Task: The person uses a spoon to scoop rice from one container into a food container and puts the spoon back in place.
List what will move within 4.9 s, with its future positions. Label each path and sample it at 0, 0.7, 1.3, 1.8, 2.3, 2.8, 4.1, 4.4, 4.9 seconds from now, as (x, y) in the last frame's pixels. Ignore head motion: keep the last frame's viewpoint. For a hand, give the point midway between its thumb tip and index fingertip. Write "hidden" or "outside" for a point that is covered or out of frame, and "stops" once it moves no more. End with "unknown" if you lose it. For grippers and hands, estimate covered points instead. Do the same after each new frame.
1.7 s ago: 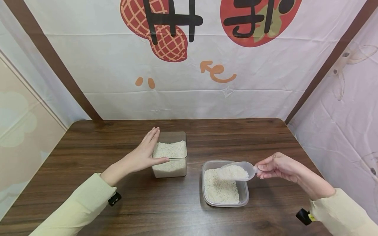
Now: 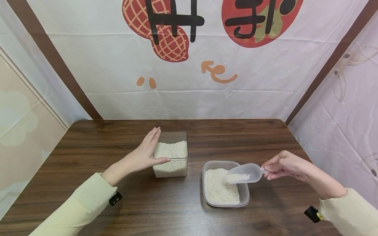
translucent plastic scoop: (246, 174) (245, 168) (240, 159) (232, 152) (222, 145) (212, 141) (194, 141) (190, 141) (183, 142)
right hand: (255, 169) (253, 163) (249, 154) (242, 147) (233, 142) (223, 138) (201, 136) (195, 137) (187, 138)

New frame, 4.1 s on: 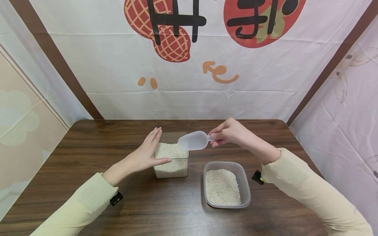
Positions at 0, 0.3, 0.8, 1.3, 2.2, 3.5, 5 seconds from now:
translucent plastic scoop: (195, 141) (191, 141) (184, 143) (180, 143) (178, 148) (174, 152) (174, 151)
right hand: (202, 137) (197, 137) (189, 138) (184, 138) (179, 142) (171, 151) (173, 146)

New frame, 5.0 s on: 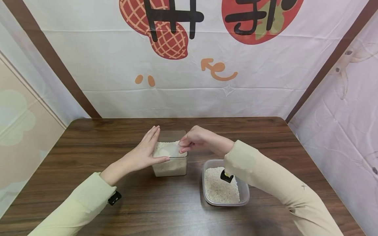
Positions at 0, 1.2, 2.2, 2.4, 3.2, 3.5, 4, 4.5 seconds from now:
translucent plastic scoop: (172, 150) (174, 146) (181, 142) (184, 141) (199, 141) (205, 141) (214, 144) (223, 148)
right hand: (171, 145) (180, 142) (192, 138) (195, 138) (210, 139) (215, 141) (226, 144) (236, 148)

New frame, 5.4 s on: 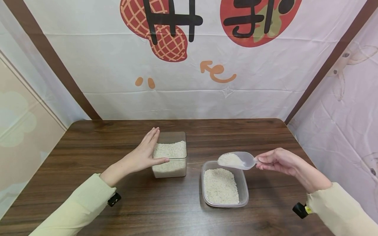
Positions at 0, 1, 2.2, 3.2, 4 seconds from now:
translucent plastic scoop: (239, 161) (248, 171) (251, 173) (242, 160) (227, 150)
right hand: (250, 161) (256, 169) (259, 168) (250, 155) (236, 145)

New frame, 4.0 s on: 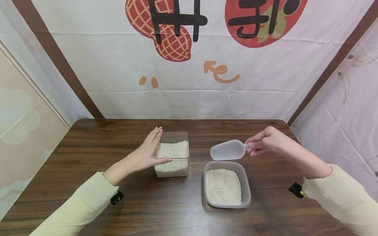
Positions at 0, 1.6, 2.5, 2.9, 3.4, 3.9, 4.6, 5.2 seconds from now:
translucent plastic scoop: (230, 150) (199, 139) (188, 140) (186, 140) (184, 139) (182, 138) (179, 141) (179, 147)
right hand: (239, 145) (207, 135) (192, 136) (190, 135) (186, 134) (177, 127) (172, 131) (176, 136)

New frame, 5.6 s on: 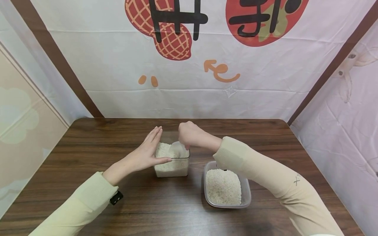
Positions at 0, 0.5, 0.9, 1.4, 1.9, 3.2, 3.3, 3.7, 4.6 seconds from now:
right hand: (176, 141) (177, 144) (177, 147) (171, 147) (170, 148) (178, 144) (179, 144) (182, 143) (190, 141)

